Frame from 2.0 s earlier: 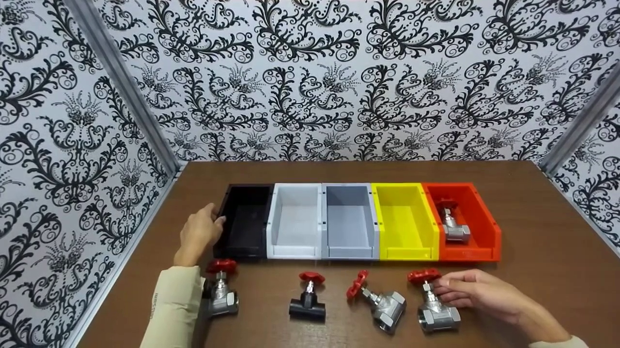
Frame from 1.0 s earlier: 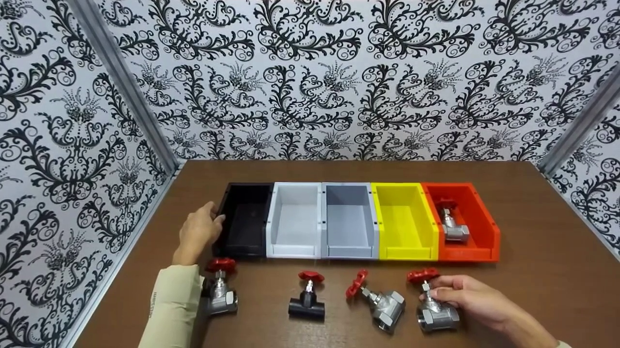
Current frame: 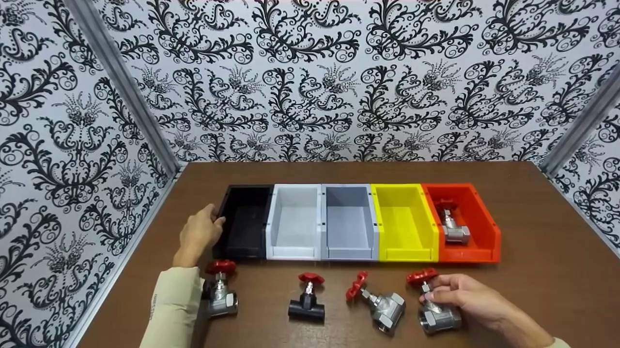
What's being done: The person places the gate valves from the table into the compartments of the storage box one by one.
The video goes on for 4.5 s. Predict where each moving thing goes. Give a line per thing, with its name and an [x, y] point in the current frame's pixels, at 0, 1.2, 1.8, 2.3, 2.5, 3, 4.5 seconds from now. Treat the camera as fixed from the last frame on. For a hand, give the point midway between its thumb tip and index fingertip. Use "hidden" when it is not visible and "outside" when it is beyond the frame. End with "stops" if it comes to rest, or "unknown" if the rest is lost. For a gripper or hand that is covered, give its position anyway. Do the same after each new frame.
silver gate valve with red handwheel: [433, 304] [434, 303] [437, 299] [437, 295] [437, 294] [436, 291] [433, 275]
right hand: [428, 299] [428, 299] [431, 295] [430, 291] [430, 289] [430, 285] [427, 270]

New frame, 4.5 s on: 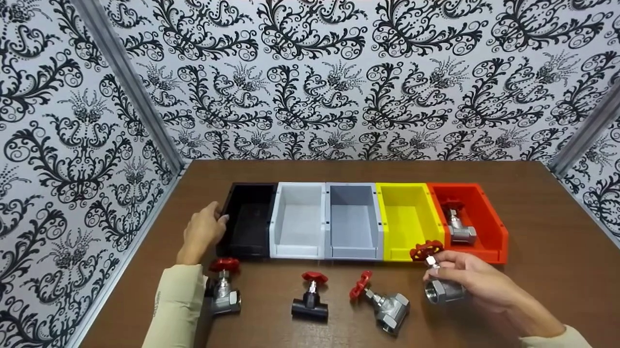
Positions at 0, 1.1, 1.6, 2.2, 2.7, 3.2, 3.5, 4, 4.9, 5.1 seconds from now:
silver gate valve with red handwheel: [438, 276] [438, 272] [437, 269] [434, 264] [428, 255] [425, 250] [423, 247] [420, 240] [416, 233] [415, 232]
right hand: [432, 271] [431, 267] [430, 263] [428, 257] [423, 249] [421, 243] [418, 243] [415, 235] [411, 227] [410, 225]

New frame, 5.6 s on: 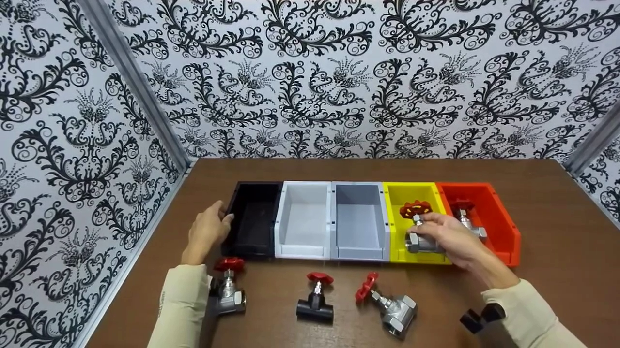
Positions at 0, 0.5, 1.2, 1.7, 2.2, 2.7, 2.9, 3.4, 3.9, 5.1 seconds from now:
silver gate valve with red handwheel: [421, 231] [420, 228] [415, 225] [412, 224] stops
right hand: [416, 225] [415, 220] [409, 219] [407, 217] stops

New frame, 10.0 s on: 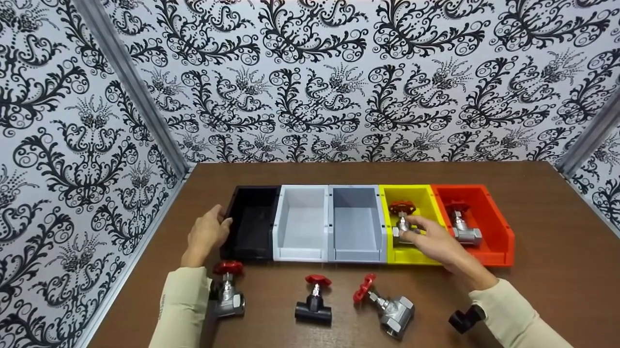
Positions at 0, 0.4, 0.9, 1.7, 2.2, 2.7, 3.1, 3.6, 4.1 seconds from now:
right hand: [404, 227] [404, 229] [404, 229] [404, 234] [401, 241] [397, 256] [392, 268] [387, 276] [383, 281]

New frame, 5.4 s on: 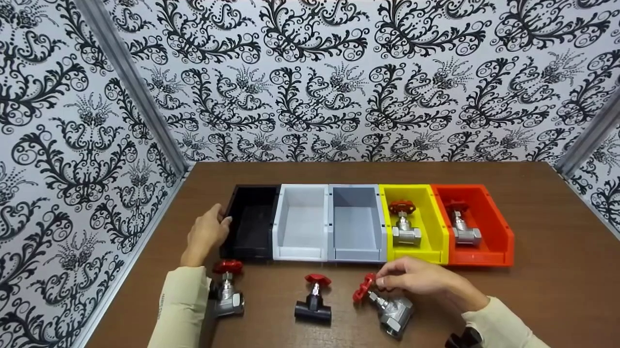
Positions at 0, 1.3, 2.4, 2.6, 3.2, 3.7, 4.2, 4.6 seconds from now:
right hand: [380, 287] [376, 306] [381, 310] [380, 310] [379, 307] [380, 306] [378, 302] [376, 295]

